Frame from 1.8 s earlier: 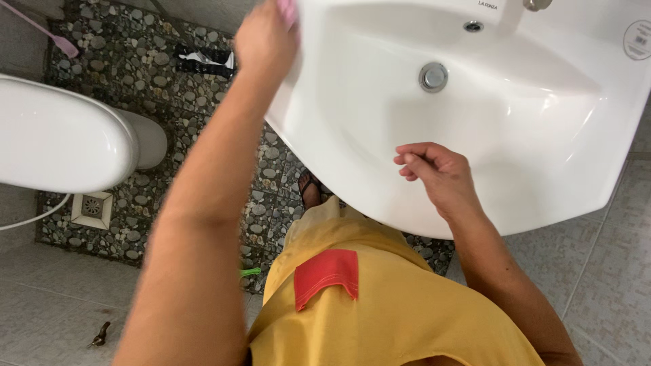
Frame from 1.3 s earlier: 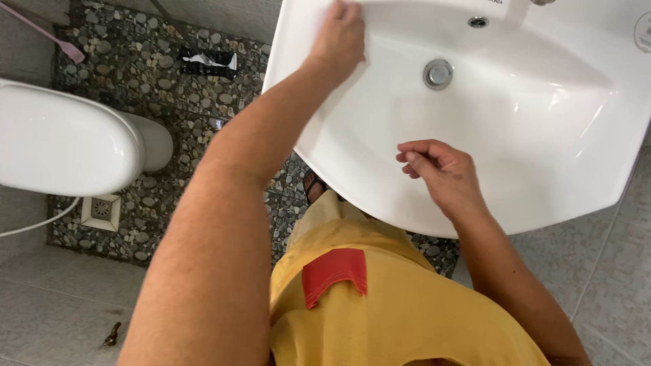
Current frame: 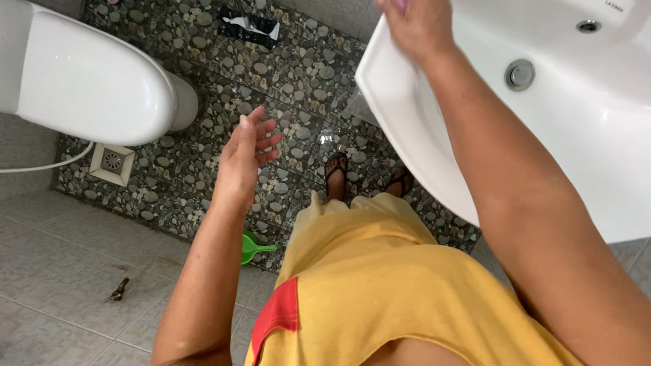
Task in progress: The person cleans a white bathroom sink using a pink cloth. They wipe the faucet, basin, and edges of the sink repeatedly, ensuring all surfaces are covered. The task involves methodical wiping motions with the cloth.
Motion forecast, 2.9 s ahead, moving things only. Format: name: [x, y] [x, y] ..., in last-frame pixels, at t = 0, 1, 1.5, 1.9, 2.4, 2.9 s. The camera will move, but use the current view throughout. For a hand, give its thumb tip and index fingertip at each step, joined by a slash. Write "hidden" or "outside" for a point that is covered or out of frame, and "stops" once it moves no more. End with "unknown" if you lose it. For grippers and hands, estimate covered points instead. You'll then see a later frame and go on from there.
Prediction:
pink cloth: [402, 6] [431, 158] outside [597, 208] [565, 209] [431, 127]
left hand: [245, 117]/[261, 108] [429, 131]/[428, 121] [487, 179]/[480, 167] [496, 187]/[488, 173] [466, 182]/[459, 167] [431, 145]/[429, 133]
right hand: [376, 17]/[377, 11] [436, 185]/[430, 157] [646, 215]/[650, 194] [605, 218]/[596, 202] [554, 228]/[548, 203] [421, 170]/[412, 139]

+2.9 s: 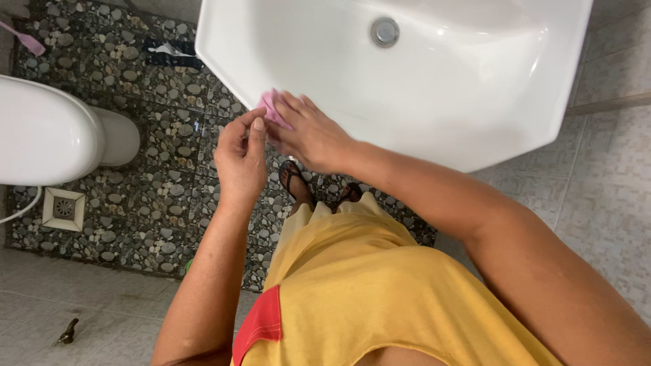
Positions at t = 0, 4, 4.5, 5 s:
pink cloth: [275, 109] hidden hidden outside
left hand: [257, 123]/[261, 113] outside outside outside

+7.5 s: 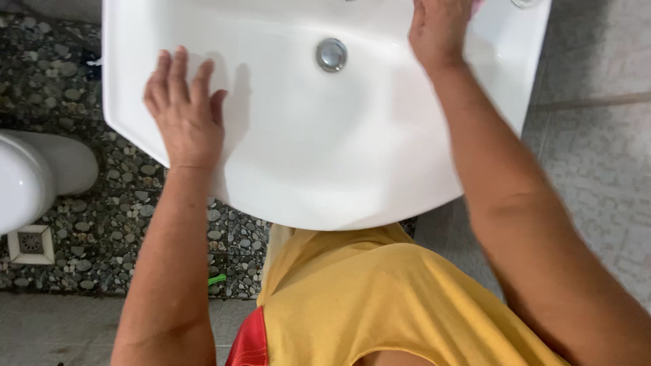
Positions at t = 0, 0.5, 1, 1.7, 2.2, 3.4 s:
pink cloth: hidden [509, 48] [398, 43] [238, 35] [293, 37] [267, 41]
left hand: [220, 88]/[206, 62] [220, 85]/[205, 62] [204, 86]/[192, 61] [198, 87]/[182, 62] [200, 87]/[187, 62] [189, 98]/[193, 66]

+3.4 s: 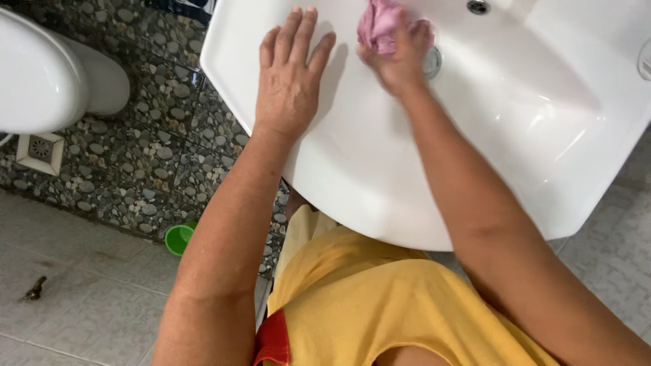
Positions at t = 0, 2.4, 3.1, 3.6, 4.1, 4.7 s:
pink cloth: [382, 27] [247, 25] [333, 30] [441, 35] [472, 85] [408, 99]
left hand: [308, 63]/[327, 32] [160, 55]/[141, 25] [286, 36]/outside [292, 32]/outside [294, 29]/outside [295, 30]/[296, 4]
right hand: [366, 48]/[391, 17] [260, 62]/[258, 22] [336, 56]/[337, 36] [437, 48]/[436, 37] [482, 102]/[483, 91] [401, 104]/[403, 107]

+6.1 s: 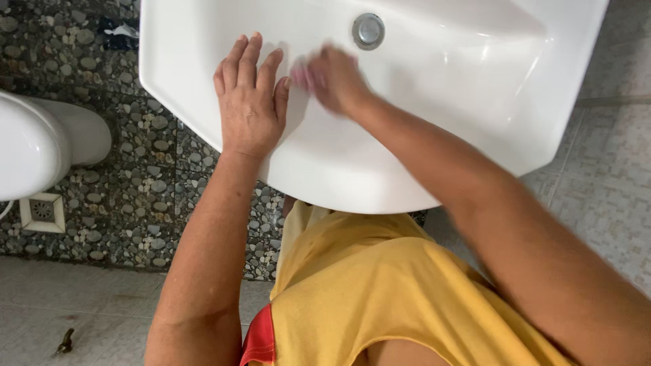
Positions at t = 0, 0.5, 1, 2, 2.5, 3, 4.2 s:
pink cloth: [308, 76] [396, 121] [517, 71] [569, 28] [553, 60] [538, 90] [172, 114]
left hand: [285, 75]/[276, 51] [292, 76]/[283, 55] [297, 71]/[287, 57] [298, 68]/[287, 56] [299, 68]/[288, 61] [280, 82]/[274, 74] [144, 221]/[135, 206]
right hand: [305, 80]/[312, 77] [389, 121]/[389, 113] [493, 102]/[504, 90] [571, 43]/[593, 11] unknown

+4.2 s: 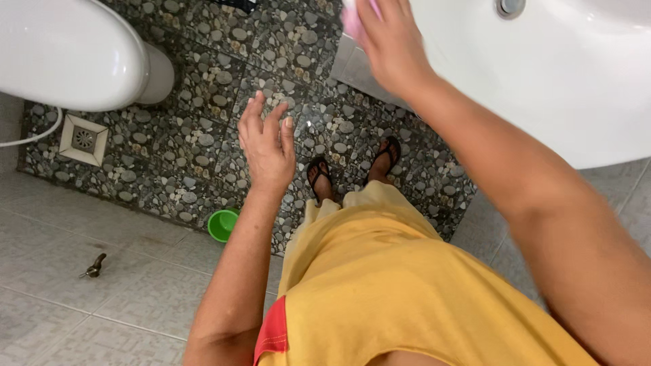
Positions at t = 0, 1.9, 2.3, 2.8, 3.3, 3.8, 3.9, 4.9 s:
pink cloth: [354, 18] [334, 39] [453, 181] [386, 228] [426, 200] [523, 195] [553, 197] [602, 166]
left hand: [288, 121]/[283, 105] [290, 117]/[287, 102] [336, 144]/[334, 125] [376, 198]/[393, 199] [368, 184]/[377, 187] [455, 192]/[455, 186] [472, 193]/[472, 187] [580, 186]/[592, 158]
right hand: [355, 30]/[355, 12] [357, 49]/[349, 56] [475, 218]/[445, 206] [370, 242]/[391, 214] [410, 209]/[410, 198] [488, 199]/[484, 207] [527, 193]/[506, 212] [595, 168]/[596, 168]

